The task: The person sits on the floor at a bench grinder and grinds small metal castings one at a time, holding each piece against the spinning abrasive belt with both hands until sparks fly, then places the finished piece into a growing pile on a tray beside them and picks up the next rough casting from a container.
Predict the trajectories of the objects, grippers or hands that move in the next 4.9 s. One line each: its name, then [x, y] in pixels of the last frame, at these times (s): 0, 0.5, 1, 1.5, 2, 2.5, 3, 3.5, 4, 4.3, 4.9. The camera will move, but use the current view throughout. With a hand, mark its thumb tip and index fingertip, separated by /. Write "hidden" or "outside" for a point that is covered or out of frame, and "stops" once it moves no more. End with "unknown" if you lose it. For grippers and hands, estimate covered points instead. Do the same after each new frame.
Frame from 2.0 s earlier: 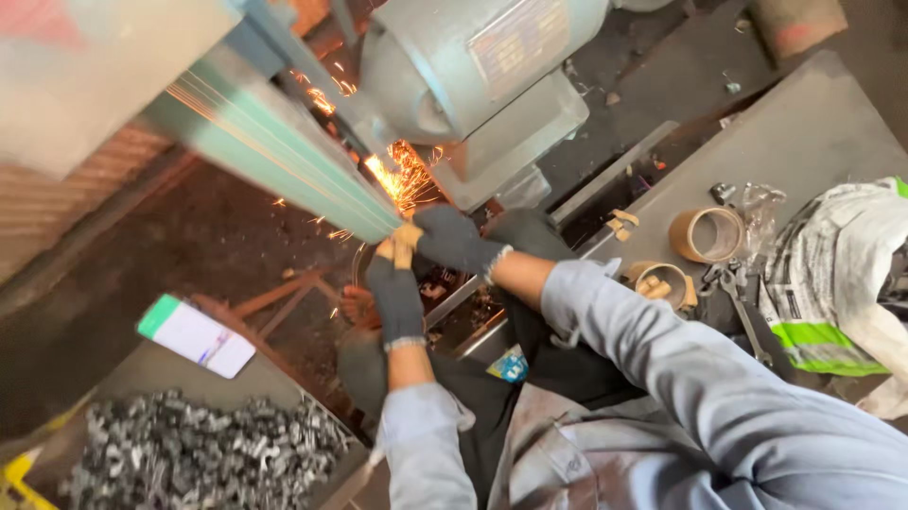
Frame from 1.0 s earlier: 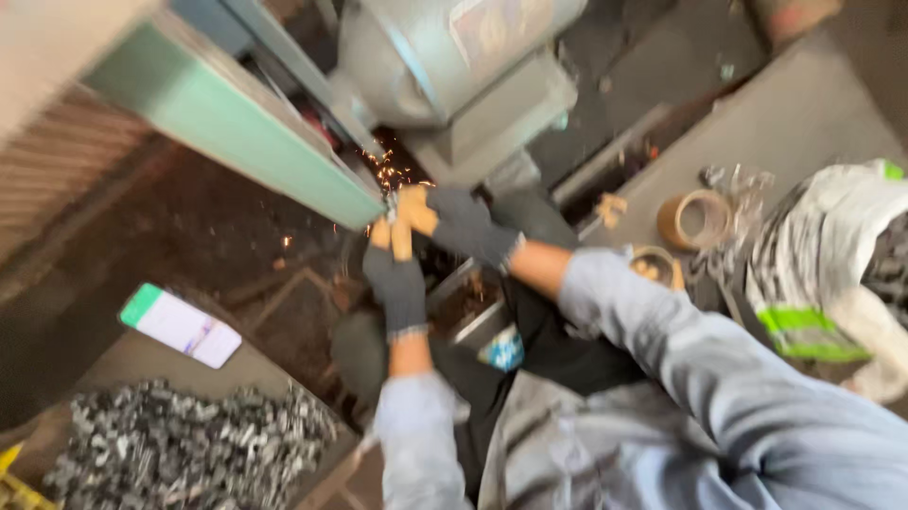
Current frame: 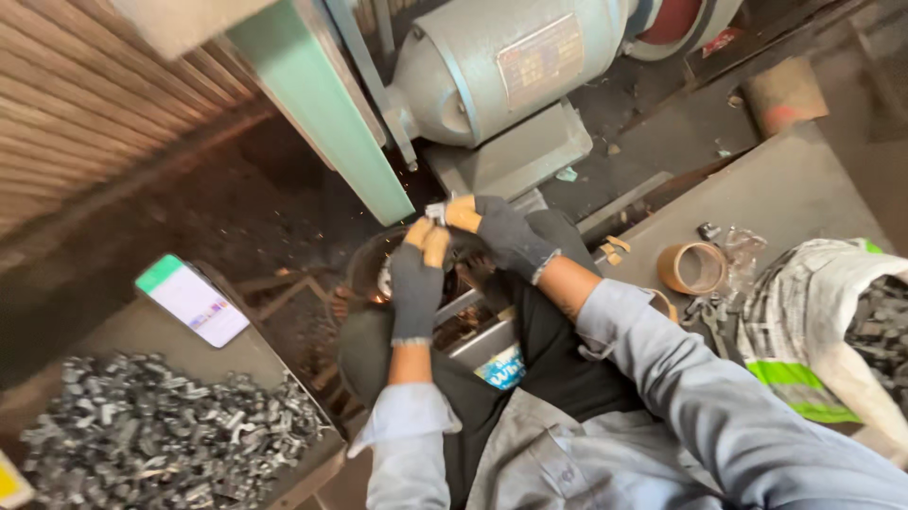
small metal casting: [436, 214] [430, 256] hidden hidden hidden hidden hidden hidden hidden hidden hidden
small metal casting: hidden hidden hidden hidden hidden hidden [392, 321] [457, 259] [456, 249] [463, 240] [468, 235]
left hand: [440, 243]/[437, 233] [430, 261]/[433, 259] [245, 359]/[236, 361] [244, 343]/[245, 340] [269, 320]/[271, 314] [201, 291]/[201, 292] [392, 335]/[382, 312] [473, 275]/[464, 270] [467, 266]/[470, 261] [473, 256]/[474, 254] [480, 248]/[478, 250]
right hand: [448, 231]/[436, 214] [443, 269]/[439, 270] [443, 320]/[436, 306] [452, 339]/[444, 327] [458, 336]/[448, 317] [454, 345]/[444, 327] [428, 325]/[410, 313] [470, 256]/[458, 249] [459, 256]/[453, 262] [465, 247]/[460, 256] [473, 236]/[468, 244]

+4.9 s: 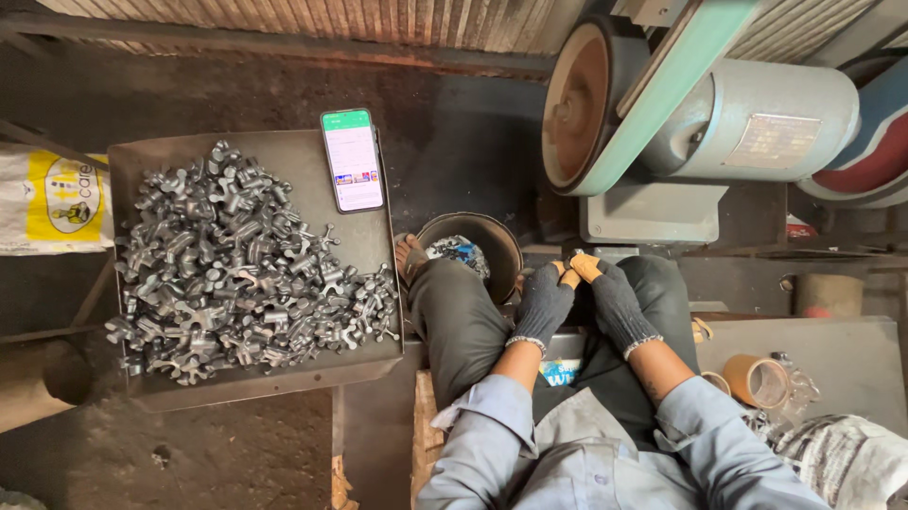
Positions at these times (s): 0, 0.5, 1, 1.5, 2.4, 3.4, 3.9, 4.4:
small metal casting: [573, 256] [570, 256] [560, 255] [554, 237] [557, 216] [561, 219] [571, 212] [563, 237]
left hand: [577, 273]/[569, 274] [574, 273]/[567, 271] [562, 271]/[557, 260] [556, 257]/[553, 246] [534, 232]/[530, 223] [556, 224]/[558, 219] [570, 221]/[574, 220] [556, 248]/[559, 235]
right hand: [581, 259]/[569, 264] [577, 261]/[564, 264] [567, 261]/[553, 264] [568, 251]/[553, 247] [584, 231]/[555, 235] [568, 229]/[559, 225] [590, 222]/[584, 228] [579, 241]/[563, 242]

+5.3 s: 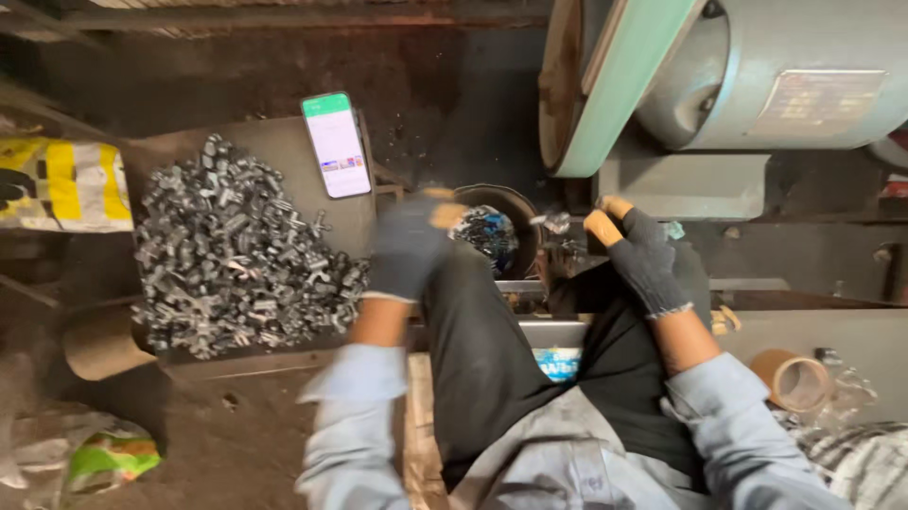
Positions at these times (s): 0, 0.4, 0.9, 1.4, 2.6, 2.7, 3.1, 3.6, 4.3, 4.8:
small metal casting: hidden hidden [510, 238] [561, 242] [544, 189] [556, 191] [557, 224] [566, 183] [562, 216] [568, 186]
left hand: [450, 216]/[455, 207] [338, 214]/[335, 215] [499, 263]/[491, 252] [563, 256]/[563, 247] [535, 206]/[538, 209] [547, 204]/[549, 199] [555, 236]/[549, 213] [556, 194]/[565, 194] [550, 228]/[554, 217] [557, 193]/[558, 203]
right hand: [588, 223]/[601, 204] [520, 298]/[531, 279] [542, 265]/[524, 258] [573, 246]/[561, 245] [550, 199]/[550, 206] [563, 193]/[560, 193] [580, 234]/[576, 214] [576, 190]/[570, 193] [580, 221]/[568, 221] [580, 191]/[573, 189]

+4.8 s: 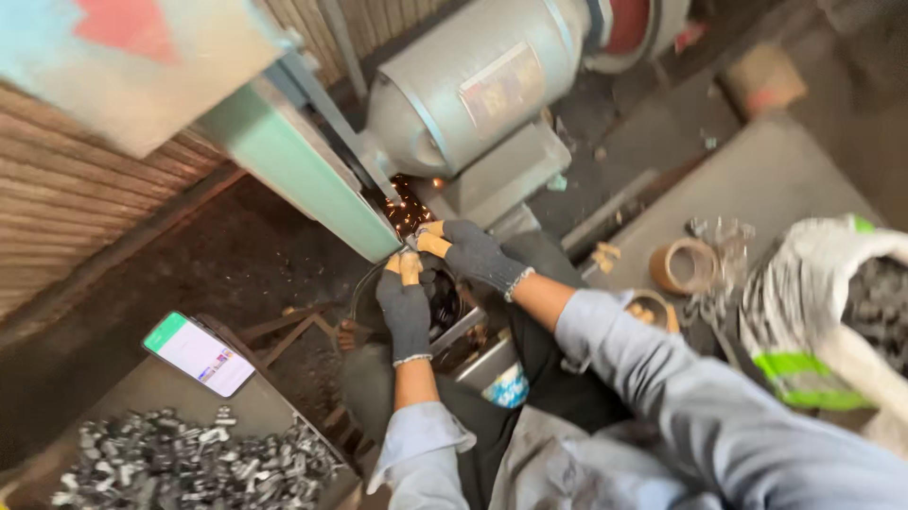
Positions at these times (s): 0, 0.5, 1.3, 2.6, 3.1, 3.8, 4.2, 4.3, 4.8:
small metal casting: [223, 419] [307, 379] [443, 315] [390, 262] [411, 255] [417, 237] [434, 283] [425, 279] [401, 248]
left hand: [405, 254]/[415, 258] [254, 382]/[238, 377] [470, 331]/[461, 322] [397, 276]/[398, 270] [413, 279]/[401, 265] [413, 247]/[421, 239] [440, 290]/[422, 272] [426, 288]/[420, 276] [400, 263]/[412, 267]
right hand: [419, 241]/[416, 241] [432, 299]/[427, 275] [461, 314]/[443, 311] [399, 265]/[400, 261] [421, 261]/[414, 243] [421, 237]/[421, 238] [442, 272]/[444, 278] [438, 281]/[437, 285] [413, 250]/[417, 259]

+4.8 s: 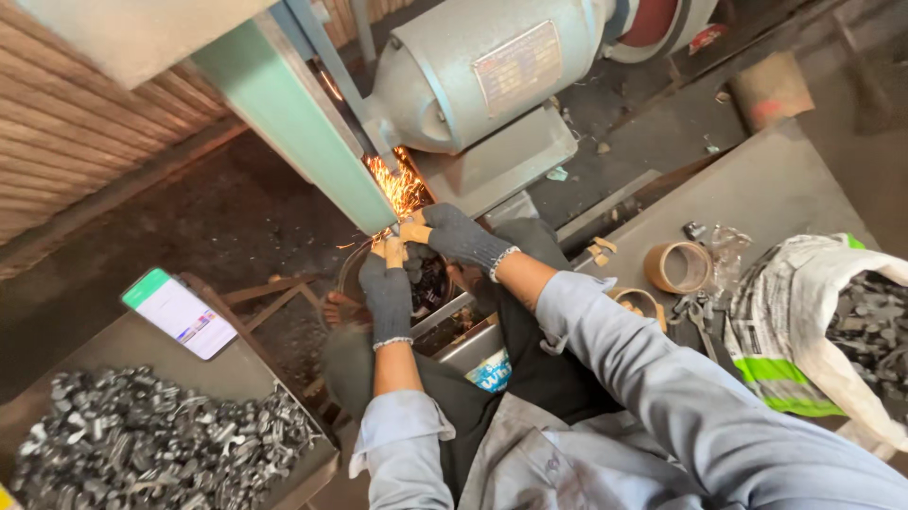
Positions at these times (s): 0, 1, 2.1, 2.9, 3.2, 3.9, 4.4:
small metal casting: hidden hidden [389, 234] [390, 235] [404, 227] [409, 218] [419, 210]
left hand: [394, 242]/[405, 247] [340, 341]/[319, 332] [401, 252]/[403, 241] [395, 250]/[392, 240] [405, 237]/[404, 228] [401, 233]/[405, 222] [417, 222]/[425, 216]
right hand: [408, 230]/[412, 240] [394, 307]/[382, 310] [405, 243]/[398, 241] [401, 241]/[396, 235] [405, 225]/[407, 220] [413, 229]/[407, 224] [430, 212]/[425, 213]

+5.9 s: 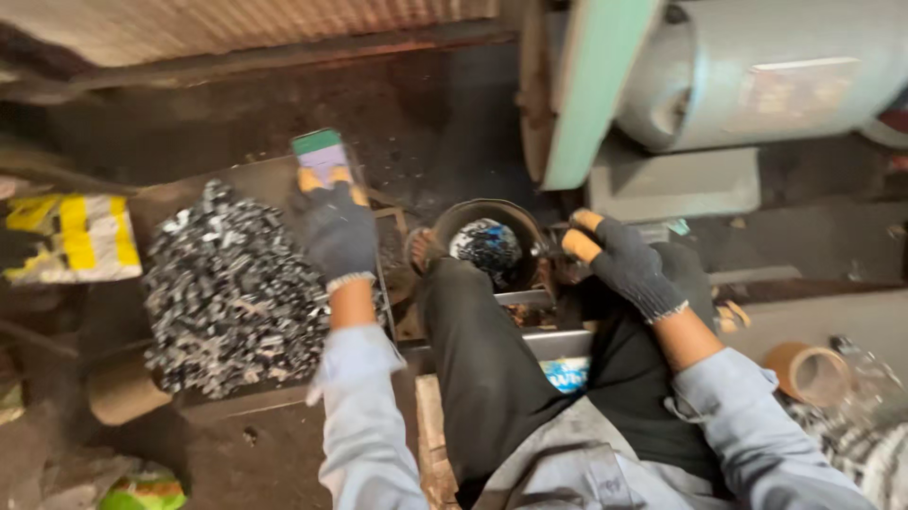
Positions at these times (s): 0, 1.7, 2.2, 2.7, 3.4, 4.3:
right hand: [567, 245]/[575, 224] [695, 393]/[705, 365] [709, 341]/[724, 280] outside outside outside

